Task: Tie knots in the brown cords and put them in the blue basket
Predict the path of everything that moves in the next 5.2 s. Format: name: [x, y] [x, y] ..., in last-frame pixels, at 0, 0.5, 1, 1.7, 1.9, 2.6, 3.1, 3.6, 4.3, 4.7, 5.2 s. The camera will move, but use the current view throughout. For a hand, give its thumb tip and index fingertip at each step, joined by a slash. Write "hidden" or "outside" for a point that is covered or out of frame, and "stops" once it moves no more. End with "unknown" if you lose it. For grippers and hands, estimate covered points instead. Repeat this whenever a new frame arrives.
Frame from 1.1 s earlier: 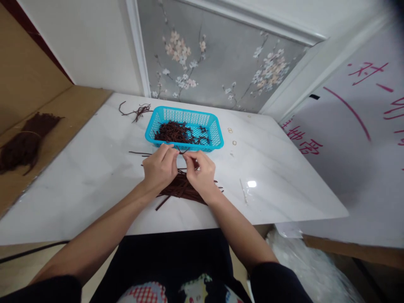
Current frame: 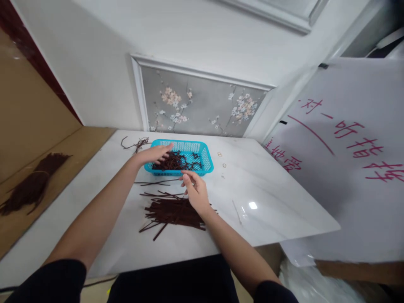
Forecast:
brown cord: hidden hidden hidden hidden hidden hidden hidden [174, 195] [171, 190] [173, 170] [179, 144]
left hand: [175, 143]/[172, 150] [164, 128]/[175, 134] [135, 124]/[186, 109] [133, 140]/[180, 118] [87, 134]/[165, 115] [174, 192]/[173, 197] [166, 188]/[168, 190] [171, 197]/[170, 197] [168, 188]/[167, 194] [171, 169]/[171, 175] [159, 141]/[159, 147]
right hand: [185, 176]/[181, 172] [179, 172]/[175, 168] [242, 137]/[187, 113] [272, 182]/[186, 117] [208, 145]/[175, 124] [188, 183]/[187, 186] [189, 184]/[188, 172] [180, 194]/[177, 196] [180, 190]/[178, 185] [175, 175]/[174, 176] [182, 162]/[183, 145]

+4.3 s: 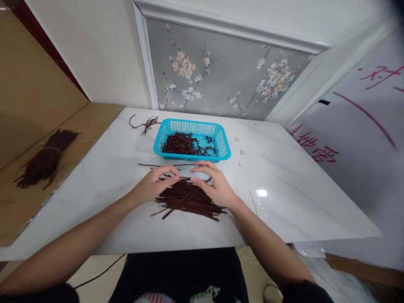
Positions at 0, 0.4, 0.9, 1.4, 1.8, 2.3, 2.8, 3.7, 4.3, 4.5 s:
brown cord: [183, 178] [187, 156] [196, 122] [197, 105] [195, 70] [188, 82] [196, 89] [210, 76] [204, 83] [209, 83]
left hand: [180, 175]/[178, 181] [183, 154]/[183, 161] [169, 116]/[170, 125] [186, 99]/[186, 109] [170, 59]/[175, 61] [176, 74]/[177, 79] [187, 83]/[190, 88] [200, 70]/[197, 76] [198, 76]/[194, 79] [204, 82]/[199, 80]
right hand: [194, 178]/[191, 172] [189, 162]/[187, 162] [200, 146]/[200, 123] [202, 106]/[203, 117] [195, 152]/[189, 149] [196, 144]/[199, 146] [203, 90]/[201, 99] [214, 75]/[211, 81] [205, 85]/[209, 86] [211, 83]/[213, 85]

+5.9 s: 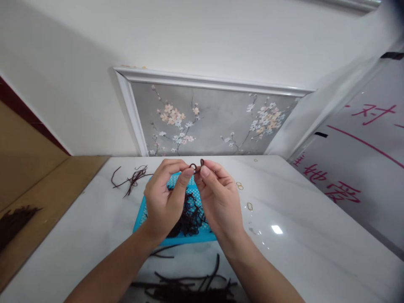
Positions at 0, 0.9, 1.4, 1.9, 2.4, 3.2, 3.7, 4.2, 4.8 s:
brown cord: [197, 167] [192, 170] [193, 171] [193, 173] [195, 175] [195, 178] [199, 179] [196, 180] [201, 180]
left hand: [191, 171]/[192, 170] [188, 174]/[191, 176] [187, 176]/[193, 177] [195, 178]/[194, 168] [194, 178]/[193, 174] [192, 178]/[193, 177] [195, 177]/[197, 185] [192, 182]/[192, 184] [196, 182]/[202, 180]
right hand: [203, 167]/[206, 162] [192, 174]/[192, 168] [196, 172]/[196, 172] [198, 172]/[198, 169] [198, 173]/[199, 170] [198, 175]/[201, 174] [198, 180]/[204, 178] [195, 181]/[202, 179] [202, 180]/[209, 178]

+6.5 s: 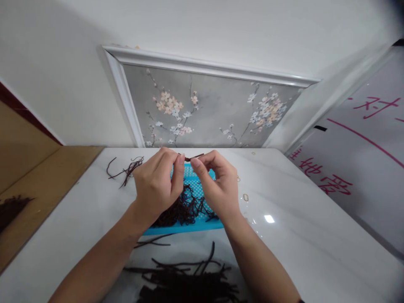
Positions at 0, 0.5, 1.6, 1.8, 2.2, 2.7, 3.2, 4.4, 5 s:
brown cord: [153, 239] [153, 239] [153, 239] [153, 239] [153, 239] [171, 221] [189, 203] [195, 179] [202, 172]
left hand: [182, 160]/[183, 166] [185, 168]/[190, 171] [182, 165]/[187, 163] [184, 166]/[187, 160] [172, 154]/[168, 144] [178, 163]/[177, 158] [182, 200]/[194, 198] [179, 159]/[186, 176] [193, 176]/[181, 166]
right hand: [193, 159]/[195, 168] [192, 164]/[192, 173] [196, 162]/[193, 169] [198, 159]/[190, 158] [153, 257]/[156, 257] [156, 248]/[155, 251] [194, 202]/[193, 208] [223, 167]/[209, 179] [207, 174]/[205, 171]

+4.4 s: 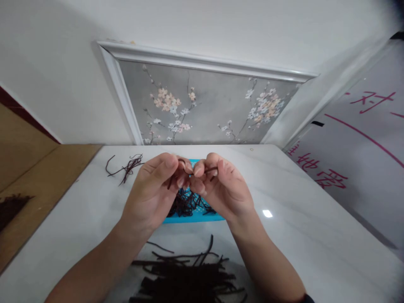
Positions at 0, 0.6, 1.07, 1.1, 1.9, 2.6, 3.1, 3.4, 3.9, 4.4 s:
brown cord: [191, 173] [198, 166] [203, 168] [203, 168] [196, 166] [196, 165] [195, 175] [190, 173] [195, 172] [196, 172]
left hand: [175, 154]/[182, 171] [189, 170]/[177, 160] [193, 174]/[204, 170] [193, 174]/[205, 170] [194, 167]/[192, 163] [198, 168]/[194, 162] [190, 174]/[198, 177] [186, 173]/[190, 172] [189, 173]/[194, 175] [186, 172]/[197, 170]
right hand: [218, 160]/[206, 173] [203, 168]/[201, 165] [199, 172]/[204, 163] [199, 173]/[205, 163] [200, 164]/[195, 160] [199, 165]/[197, 157] [196, 169]/[194, 166] [194, 173]/[195, 168] [197, 174]/[199, 169] [198, 175]/[198, 168]

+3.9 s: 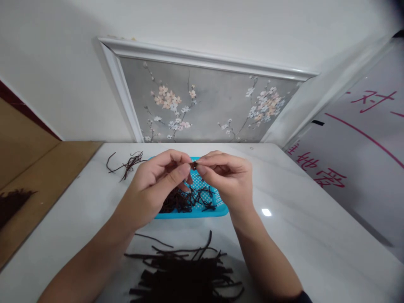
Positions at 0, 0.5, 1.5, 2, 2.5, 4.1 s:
brown cord: [194, 165] [194, 164] [187, 161] [188, 158] [192, 160] [204, 225]
left hand: [188, 168]/[193, 169] [186, 167]/[196, 165] [182, 165]/[185, 168] [186, 164]/[185, 172] [186, 162]/[190, 175] [188, 237]/[198, 238]
right hand: [196, 169]/[198, 163] [197, 169]/[197, 163] [192, 163]/[192, 164] [196, 160]/[196, 162] [202, 158]/[202, 160] [230, 215]/[223, 183]

